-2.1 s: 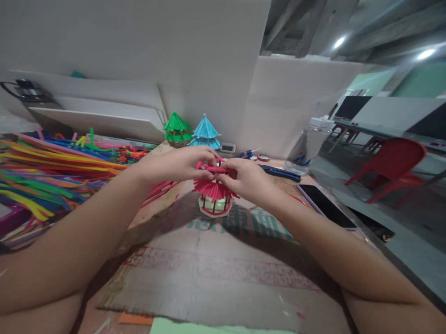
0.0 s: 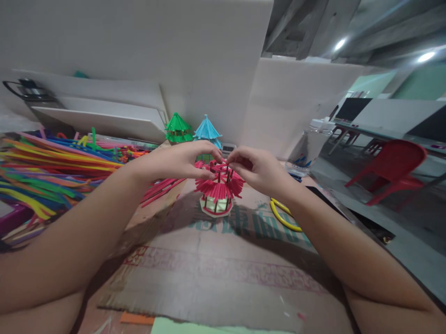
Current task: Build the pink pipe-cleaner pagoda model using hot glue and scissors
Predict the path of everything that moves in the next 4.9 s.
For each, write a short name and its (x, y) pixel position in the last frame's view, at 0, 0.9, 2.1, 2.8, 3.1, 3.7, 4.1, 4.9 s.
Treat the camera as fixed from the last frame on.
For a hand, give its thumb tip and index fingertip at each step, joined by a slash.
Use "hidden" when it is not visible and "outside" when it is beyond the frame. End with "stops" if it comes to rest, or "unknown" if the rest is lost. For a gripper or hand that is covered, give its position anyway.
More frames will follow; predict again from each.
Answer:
left hand: (216, 177)/(222, 163) (221, 169)/(219, 169) (220, 169)/(222, 172) (221, 169)/(221, 171) (220, 167)/(221, 170) (220, 168)/(219, 171) (223, 169)/(220, 173) (223, 168)/(223, 169)

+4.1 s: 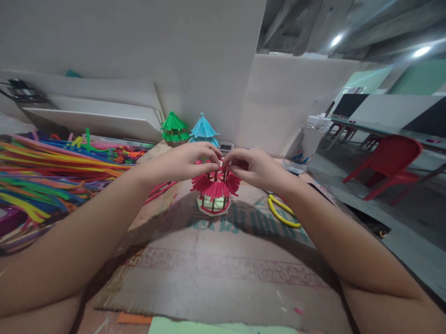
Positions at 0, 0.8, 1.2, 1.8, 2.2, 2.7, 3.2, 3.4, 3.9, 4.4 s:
left hand: (219, 167)/(217, 171) (218, 167)/(219, 167) (222, 169)/(220, 172) (228, 175)/(227, 177) (226, 175)/(227, 177) (227, 176)/(227, 176) (222, 167)/(216, 172) (223, 167)/(217, 171) (226, 158)/(228, 163) (239, 151)/(237, 154)
right hand: (231, 169)/(223, 170) (233, 170)/(225, 172) (233, 168)/(225, 171) (231, 168)/(224, 171) (232, 169)/(226, 172) (231, 170)/(224, 172) (231, 169)/(225, 171) (230, 170)/(225, 171) (233, 160)/(231, 159) (240, 147)/(236, 152)

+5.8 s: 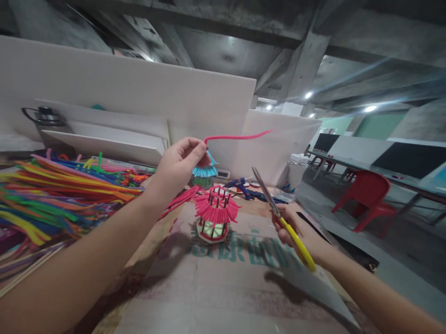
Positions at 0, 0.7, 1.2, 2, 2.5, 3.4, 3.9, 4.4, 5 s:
yellow and red scissors: (281, 219) (261, 215) (264, 216) (262, 235) stops
blue hot glue gun: (240, 185) (240, 185) (240, 185) (240, 185) (240, 185) (258, 174) (255, 189) stops
long pink pipe cleaner: (237, 137) (247, 178) (252, 185) hidden hidden hidden hidden hidden hidden
left hand: (213, 145)/(206, 153) (229, 178)/(225, 183) (230, 186)/(230, 190) (222, 174)/(215, 179) (212, 175)/(216, 180) (225, 205)/(219, 191) stops
right hand: (271, 231)/(268, 214) (259, 229)/(240, 212) (248, 224)/(244, 211) (254, 233)/(256, 229) (247, 196)/(247, 187) (248, 178)/(248, 183) (251, 194)/(253, 202) (247, 197)/(254, 204) (246, 199)/(248, 200)

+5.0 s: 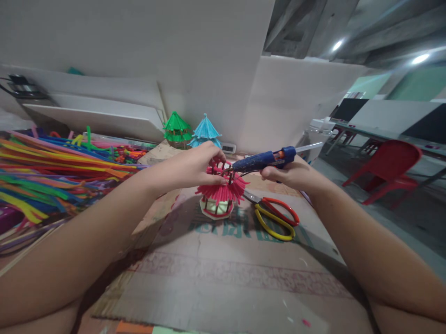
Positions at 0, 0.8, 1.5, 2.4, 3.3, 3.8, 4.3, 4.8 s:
blue hot glue gun: (266, 161) (266, 161) (269, 163) (278, 158) (278, 158) (279, 159) (278, 149) (248, 159)
left hand: (229, 181)/(224, 166) (229, 181)/(223, 166) (228, 181)/(222, 167) (228, 182)/(222, 167) (227, 182)/(223, 166) (227, 182)/(223, 166) (227, 167)/(221, 157) (217, 146)/(220, 140)
right hand: (254, 173)/(257, 174) (254, 173)/(257, 173) (256, 175)/(264, 178) (262, 166)/(269, 175) (263, 168)/(268, 173) (265, 169)/(275, 179) (267, 152)/(262, 164) (239, 160)/(240, 159)

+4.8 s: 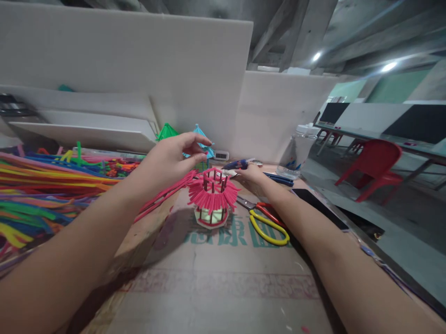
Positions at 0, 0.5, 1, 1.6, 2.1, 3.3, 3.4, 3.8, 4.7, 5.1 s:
short pink pipe-cleaner piece: hidden (214, 158) (216, 158) (218, 164) (222, 159) (218, 177) (218, 177) (218, 178) hidden hidden
left hand: (207, 157)/(210, 150) (214, 159)/(215, 144) (217, 161)/(219, 141) (222, 165)/(221, 144) (220, 160)/(214, 164) (222, 192)/(221, 179) (222, 192)/(222, 177) (222, 192)/(224, 176) (218, 174)/(215, 170) (216, 170)/(216, 172)
right hand: (232, 167)/(233, 165) (257, 167)/(258, 165) (236, 139)/(235, 142) (221, 160)/(216, 167) (226, 158)/(227, 164) (220, 173)/(220, 179) (219, 173)/(220, 179) (219, 174)/(219, 180) (232, 162)/(235, 174) (225, 188)/(222, 190)

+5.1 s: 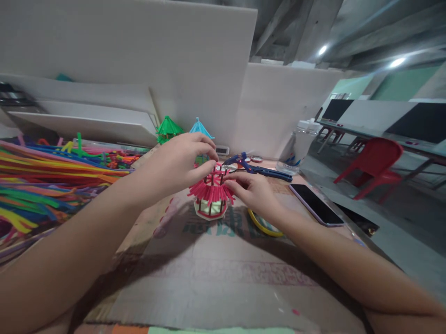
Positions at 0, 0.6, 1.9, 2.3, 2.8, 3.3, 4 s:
left hand: (216, 162)/(215, 165) (217, 166)/(216, 168) (214, 171)/(212, 172) (215, 171)/(213, 172) (216, 163)/(212, 165) (195, 147)/(191, 151) (211, 217)/(214, 187)
right hand: (225, 181)/(221, 184) (215, 181)/(214, 185) (214, 181)/(213, 184) (214, 181)/(213, 185) (218, 178)/(215, 184) (238, 169)/(235, 175) (228, 199)/(225, 202)

